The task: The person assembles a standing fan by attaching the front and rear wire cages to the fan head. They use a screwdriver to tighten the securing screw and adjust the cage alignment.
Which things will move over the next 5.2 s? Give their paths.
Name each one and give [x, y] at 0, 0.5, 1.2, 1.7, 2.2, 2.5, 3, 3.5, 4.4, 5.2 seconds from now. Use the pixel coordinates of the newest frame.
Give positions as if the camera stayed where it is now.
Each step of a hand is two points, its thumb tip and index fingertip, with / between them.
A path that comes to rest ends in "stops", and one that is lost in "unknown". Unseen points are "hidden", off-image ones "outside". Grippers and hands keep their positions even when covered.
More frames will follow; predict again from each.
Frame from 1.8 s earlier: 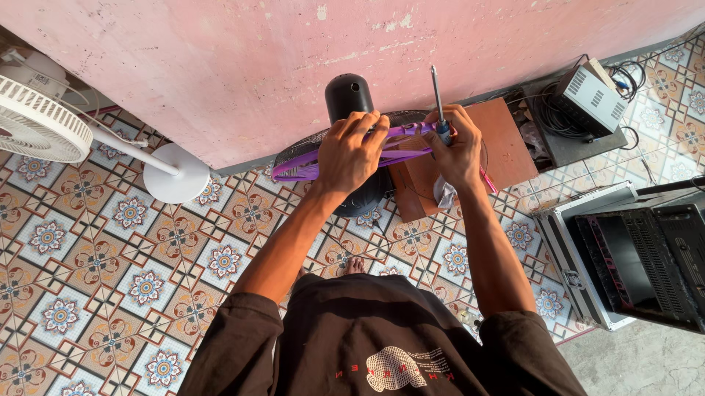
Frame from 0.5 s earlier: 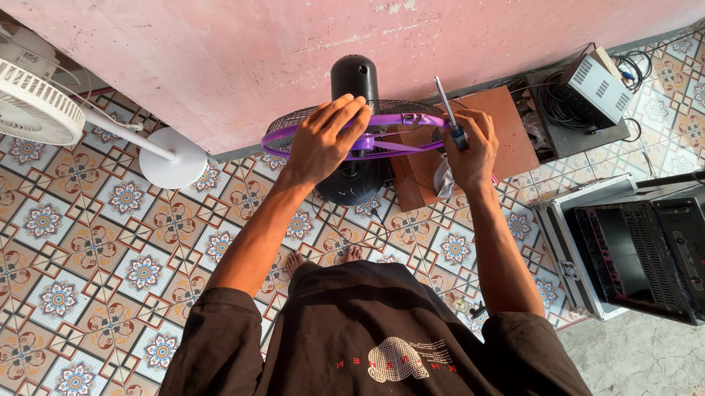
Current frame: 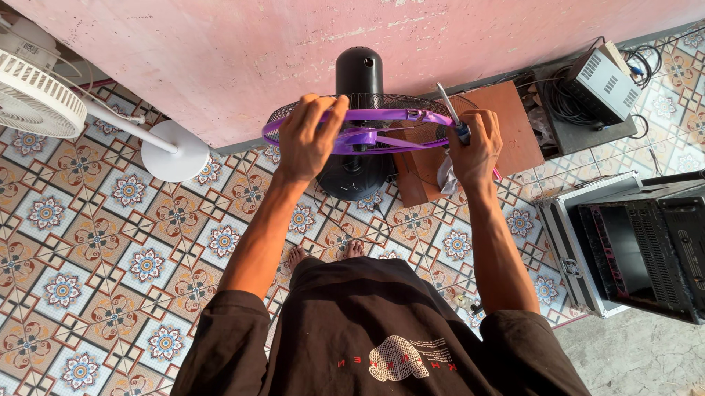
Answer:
black and purple standing fan: [360, 132] [365, 131] [361, 136] [358, 137] [356, 155] [361, 165] [359, 175] [363, 152] [360, 130] [361, 126]
blue-handled screwdriver: [456, 119] [471, 130] [464, 132] [441, 151] [396, 196] [377, 203] [369, 206] [380, 193] [466, 132] [463, 133]
left hand: [338, 110]/[344, 96] [272, 136]/[272, 129] [272, 149]/[274, 143] [273, 155]/[265, 145] [307, 175]/[302, 173] [317, 174]/[319, 175] [320, 172]/[318, 172] [297, 162]/[296, 162] [264, 138]/[253, 113] [258, 128]/[259, 119]
right hand: [451, 126]/[459, 123] [453, 139]/[465, 143] [444, 140]/[452, 142] [430, 145]/[438, 144] [389, 169]/[394, 170] [370, 176]/[373, 179] [368, 181]/[356, 176] [377, 162]/[380, 165] [452, 136]/[456, 145] [452, 136]/[459, 144]

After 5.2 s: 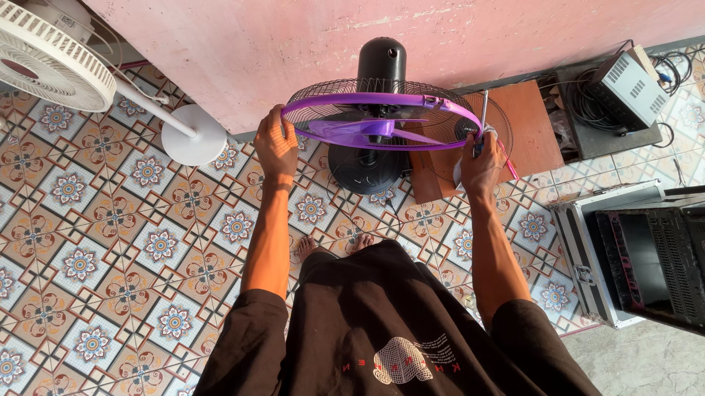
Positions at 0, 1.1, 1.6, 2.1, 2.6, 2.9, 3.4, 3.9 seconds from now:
blue-handled screwdriver: [480, 132] [473, 148] [471, 145] [467, 145] [465, 146] [482, 144] [496, 159] [487, 156]
left hand: [283, 116]/[284, 107] [330, 107]/[334, 95] [363, 113]/[363, 96] [410, 126]/[427, 106] [417, 128]/[430, 111] [417, 127]/[431, 111] [438, 131]/[440, 110] [435, 128]/[440, 119]
right hand: [469, 134]/[476, 143] [464, 137]/[468, 129] [466, 137]/[469, 134] [462, 142]/[468, 121] [460, 138]/[466, 130] [465, 140]/[484, 130] [489, 173]/[495, 147] [485, 167]/[489, 149]

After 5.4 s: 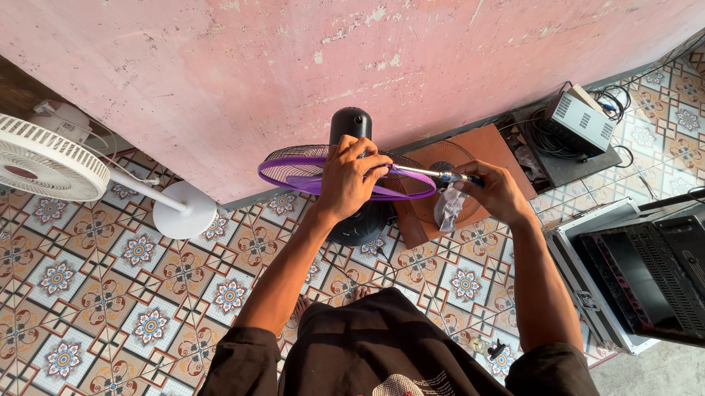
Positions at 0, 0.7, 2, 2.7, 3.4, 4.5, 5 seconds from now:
black and purple standing fan: [348, 173] [347, 178] [351, 194] stops
blue-handled screwdriver: [444, 176] [442, 182] [474, 247] [459, 217] [458, 210] [460, 235] [460, 235]
black wire front fan cage: [443, 177] [443, 177] [443, 177] [443, 177] [443, 177] [430, 193] [458, 192]
grey cloth: [449, 206] [449, 206] [449, 206] [437, 189] [473, 212] stops
red toothbrush: [473, 185] [473, 185] [473, 185] [473, 185] [483, 183] [445, 229] [445, 229]
left hand: [389, 171]/[389, 164] [389, 179]/[389, 171] [431, 229]/[432, 226] [449, 200]/[441, 194] [456, 187]/[453, 183] [346, 228]/[359, 238] [406, 201]/[406, 201]
right hand: [456, 186]/[454, 175] [460, 190]/[455, 180] [481, 245]/[478, 248] [467, 215]/[469, 220] [464, 209]/[469, 208] [474, 230]/[457, 233] [476, 234]/[458, 253]

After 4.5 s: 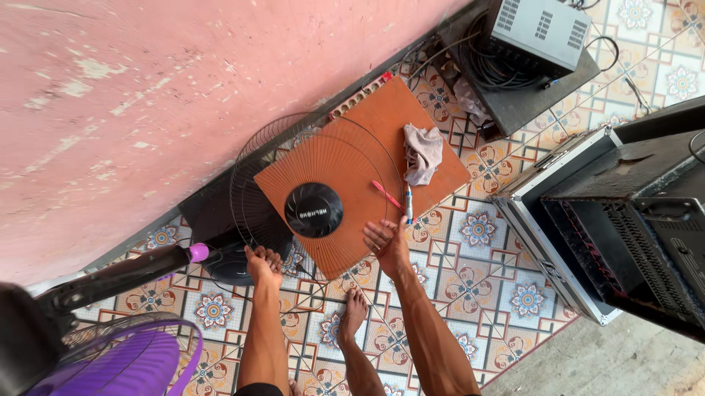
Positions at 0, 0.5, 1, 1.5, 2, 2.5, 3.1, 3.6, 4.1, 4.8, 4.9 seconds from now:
black wire front fan cage: [314, 207] [300, 246] [306, 343] outside outside outside outside outside outside outside outside
left hand: [244, 248]/[261, 258] [293, 215]/[307, 203] [273, 240]/[290, 226] [247, 372]/[261, 347] outside/[218, 395] outside outside [156, 369]/[195, 331] [145, 347]/[193, 321] [136, 352]/[167, 306] [134, 350]/[163, 307]
right hand: [404, 220]/[384, 227] [370, 268]/[357, 289] [440, 392]/outside outside outside outside outside/[389, 340] [403, 342]/[377, 286] [366, 338]/[373, 282] [359, 330]/[365, 278] [358, 328]/[360, 279]

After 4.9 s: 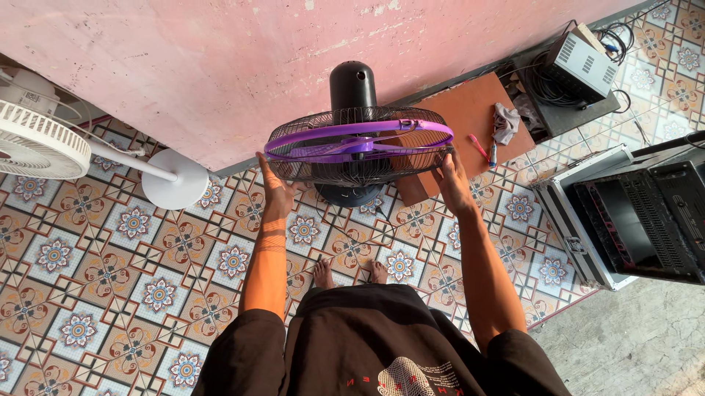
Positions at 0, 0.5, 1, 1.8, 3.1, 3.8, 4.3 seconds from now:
black wire front fan cage: [359, 161] [360, 152] [360, 151] [363, 155] [364, 175] [365, 174] [364, 162]
left hand: [256, 159]/[263, 154] [255, 145]/[271, 145] [256, 143]/[267, 146] [264, 139]/[282, 131] [262, 162]/[269, 149] [266, 152]/[269, 146] [263, 147]/[268, 141]
right hand: [450, 156]/[445, 139] [451, 141]/[441, 128] [453, 138]/[435, 131] [454, 138]/[446, 132] [469, 163]/[448, 151] [473, 151]/[448, 147] [470, 141]/[447, 136]

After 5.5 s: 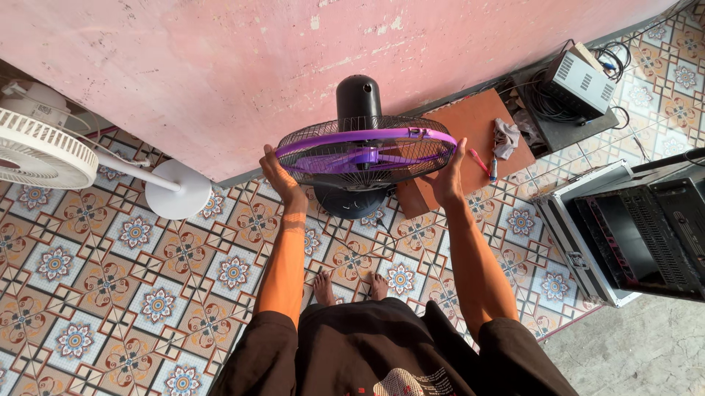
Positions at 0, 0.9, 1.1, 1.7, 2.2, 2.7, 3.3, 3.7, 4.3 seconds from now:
black and purple standing fan: [365, 147] [375, 138] [374, 140] [369, 142] [367, 141] [365, 146] [366, 147] [370, 165] [420, 201]
black wire front fan cage: [367, 165] [379, 157] [378, 158] [372, 160] [370, 161] [369, 165] [368, 165] [368, 181] [412, 216]
left hand: [265, 154]/[267, 152] [281, 152]/[284, 145] [278, 154]/[286, 145] [272, 155]/[273, 140] [271, 154]/[281, 145] [294, 162]/[276, 141] [256, 152]/[281, 144] [260, 145]/[280, 142] [333, 129]/[346, 136]
right hand: [466, 144]/[434, 139] [480, 135]/[451, 129] [479, 136]/[452, 130] [469, 142]/[450, 137] [468, 140]/[457, 135] [469, 145]/[456, 140] [468, 147]/[448, 141] [475, 183]/[454, 169] [508, 284]/[493, 258]

